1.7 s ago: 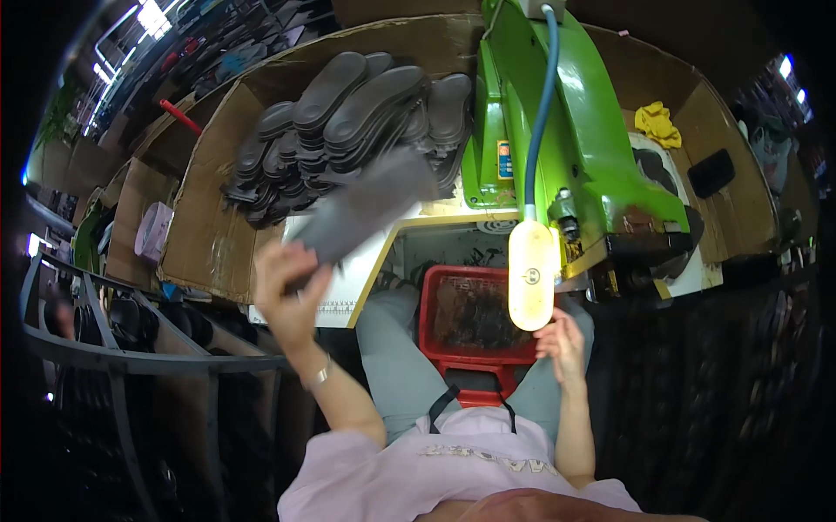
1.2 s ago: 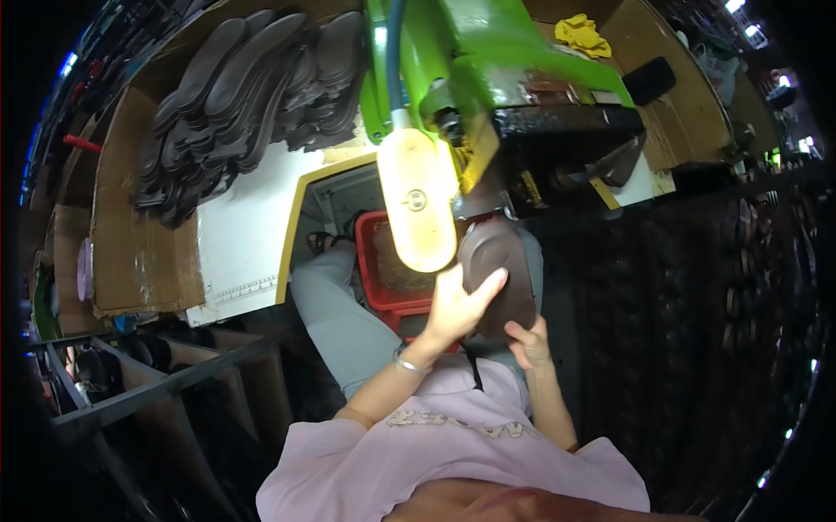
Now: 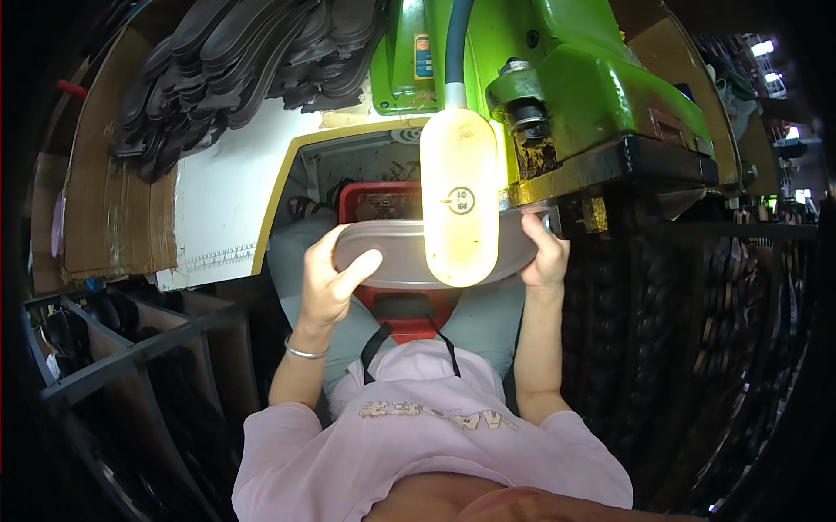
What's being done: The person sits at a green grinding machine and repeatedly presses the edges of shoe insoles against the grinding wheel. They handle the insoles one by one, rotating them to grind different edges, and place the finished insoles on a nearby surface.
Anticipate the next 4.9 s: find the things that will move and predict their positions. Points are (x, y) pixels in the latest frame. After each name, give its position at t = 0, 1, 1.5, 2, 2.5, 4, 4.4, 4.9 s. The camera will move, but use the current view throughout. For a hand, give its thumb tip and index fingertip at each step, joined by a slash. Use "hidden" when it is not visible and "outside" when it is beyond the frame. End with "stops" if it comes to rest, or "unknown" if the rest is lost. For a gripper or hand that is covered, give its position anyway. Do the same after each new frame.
dark gray-brown shoe insole: (431, 253) (445, 251) (469, 242) (411, 279) (447, 244) (518, 252) (458, 254) (517, 265)
left hand: (374, 255)/(371, 232) (378, 246)/(381, 229) (411, 238)/(411, 217) (332, 296)/(334, 287) (369, 227)/(368, 210) (443, 256)/(431, 222) (401, 268)/(391, 227) (497, 225)/(490, 233)
right hand: (528, 220)/(533, 193) (541, 218)/(545, 198) (565, 210)/(570, 188) (473, 238)/(488, 191) (532, 223)/(544, 204) (585, 246)/(586, 229) (550, 237)/(559, 207) (503, 324)/(496, 310)

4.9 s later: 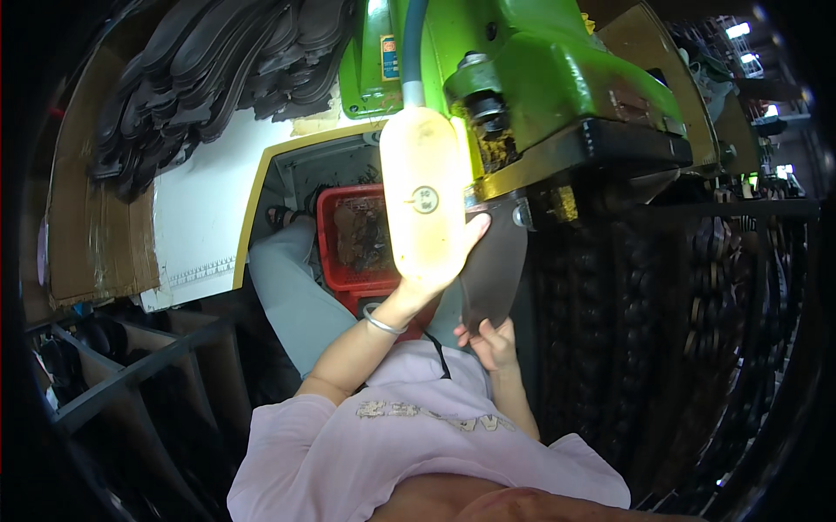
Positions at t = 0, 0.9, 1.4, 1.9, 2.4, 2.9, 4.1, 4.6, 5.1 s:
dark gray-brown shoe insole: (494, 261) (441, 247) (439, 292) (646, 141) (621, 144) (623, 178) stops
dark gray-brown shoe insole: (206, 40) (206, 40) (206, 40) (206, 40) (206, 40) (186, 82) (488, 253) (405, 277) (450, 266)
left hand: (470, 222)/(464, 231) (337, 277)/(330, 255) (421, 335)/(415, 317) (360, 236)/(356, 223) (227, 22)/(189, 15) (170, 135)/(145, 138) (429, 246)/(424, 227) (334, 288)/(331, 271) (441, 241)/(434, 220)
right hand: (486, 320)/(478, 307) (487, 224)/(482, 203) (437, 225)/(444, 207) (641, 193)/(654, 186) (582, 161)/(597, 163) (489, 213)/(490, 199) (544, 261)/(555, 231) (482, 241)/(488, 200) (451, 262)/(465, 232)

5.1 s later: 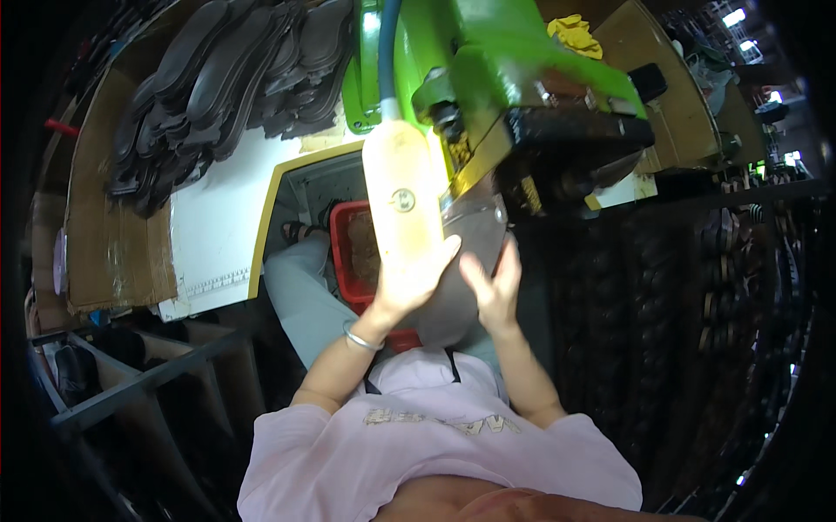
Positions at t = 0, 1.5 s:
dark gray-brown shoe insole: (460, 271) (420, 295)
left hand: (448, 247)/(442, 227) (371, 325)/(357, 323)
right hand: (459, 267)/(473, 238) (460, 234)/(462, 213)

